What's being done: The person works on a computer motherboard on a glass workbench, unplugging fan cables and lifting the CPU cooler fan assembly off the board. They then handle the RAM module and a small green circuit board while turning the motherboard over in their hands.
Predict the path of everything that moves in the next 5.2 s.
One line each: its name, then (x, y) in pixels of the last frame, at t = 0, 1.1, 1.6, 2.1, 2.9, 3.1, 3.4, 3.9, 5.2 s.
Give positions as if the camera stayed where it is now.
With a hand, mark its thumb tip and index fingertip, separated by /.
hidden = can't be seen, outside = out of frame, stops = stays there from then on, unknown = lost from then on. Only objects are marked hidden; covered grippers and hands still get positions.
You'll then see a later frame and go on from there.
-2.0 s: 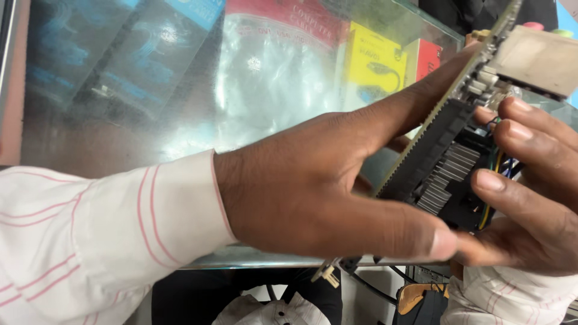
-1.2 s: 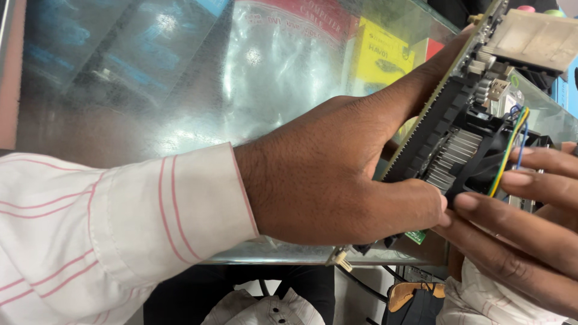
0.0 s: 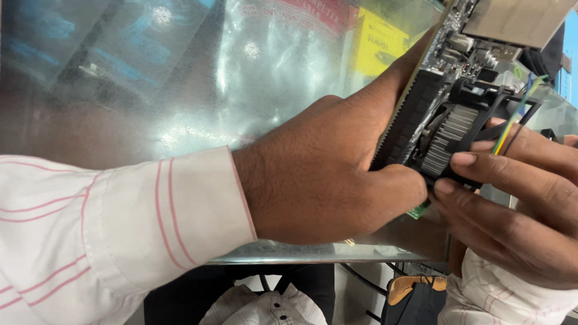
black motherboard with CPU cooler fan: (435, 122) (356, 109) (340, 122) (360, 113) (344, 114) (349, 116) (356, 115) (351, 118) (377, 107)
left hand: (395, 181)/(427, 36) (311, 168)/(335, 24) (305, 168)/(338, 57) (306, 176)/(334, 20) (300, 174)/(299, 24) (302, 177)/(305, 24) (297, 180)/(305, 17) (320, 171)/(365, 54) (261, 132)/(301, 91)
right hand: (438, 196)/(440, 188) (395, 183)/(383, 165) (383, 198)/(375, 176) (400, 191)/(391, 176) (380, 192)/(376, 169) (384, 201)/(385, 171) (396, 199)/(402, 174) (404, 210)/(396, 178) (501, 200)/(521, 157)

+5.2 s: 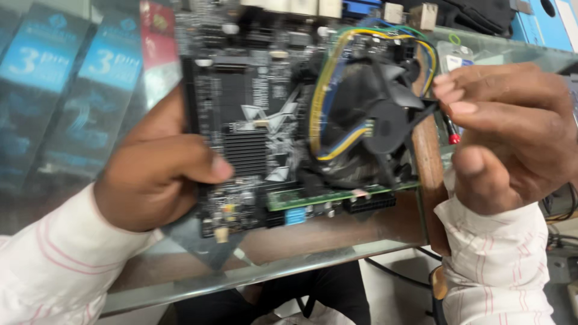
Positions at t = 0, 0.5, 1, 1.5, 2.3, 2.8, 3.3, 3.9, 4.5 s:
black motherboard with CPU cooler fan: (307, 117) (313, 147) (312, 179) (315, 200) (329, 103) (302, 89) (330, 110) (333, 110) (327, 108)
left hand: (217, 169)/(235, 125) (148, 130)/(184, 113) (185, 130)/(202, 124) (217, 127)/(240, 127) (255, 121)/(278, 41) (261, 164)/(278, 37) (260, 200)/(256, 32) (257, 212)/(272, 44) (259, 209)/(266, 34)
right hand: (456, 166)/(463, 119) (382, 228)/(399, 241) (388, 223)/(396, 224) (396, 233)/(406, 231) (384, 148)/(399, 121) (405, 158)/(408, 136) (371, 178)/(370, 172) (369, 186)/(363, 175) (372, 178)/(374, 170)

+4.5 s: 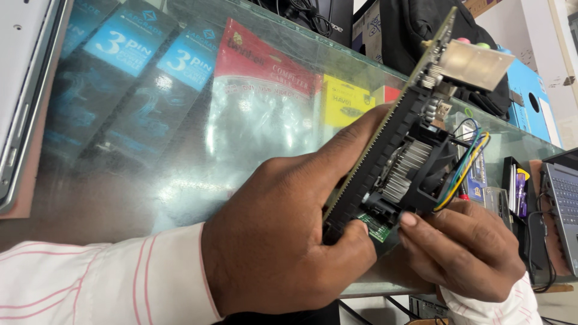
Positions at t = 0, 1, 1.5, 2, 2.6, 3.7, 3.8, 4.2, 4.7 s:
black motherboard with CPU cooler fan: (396, 158) (416, 169) (417, 170) (399, 177) (389, 164) (373, 154) (374, 155) (382, 161) (386, 161)
left hand: (354, 233)/(386, 96) (353, 244)/(391, 118) (357, 269)/(374, 141) (349, 250)/(376, 110) (354, 243)/(370, 111) (349, 234)/(354, 105) (349, 236)/(355, 108) (345, 240)/(361, 110) (347, 243)/(357, 109)
right hand: (402, 223)/(412, 217) (397, 228)/(407, 210) (405, 226)/(421, 217) (409, 218)/(428, 214) (403, 220)/(412, 210) (395, 222)/(402, 208) stops

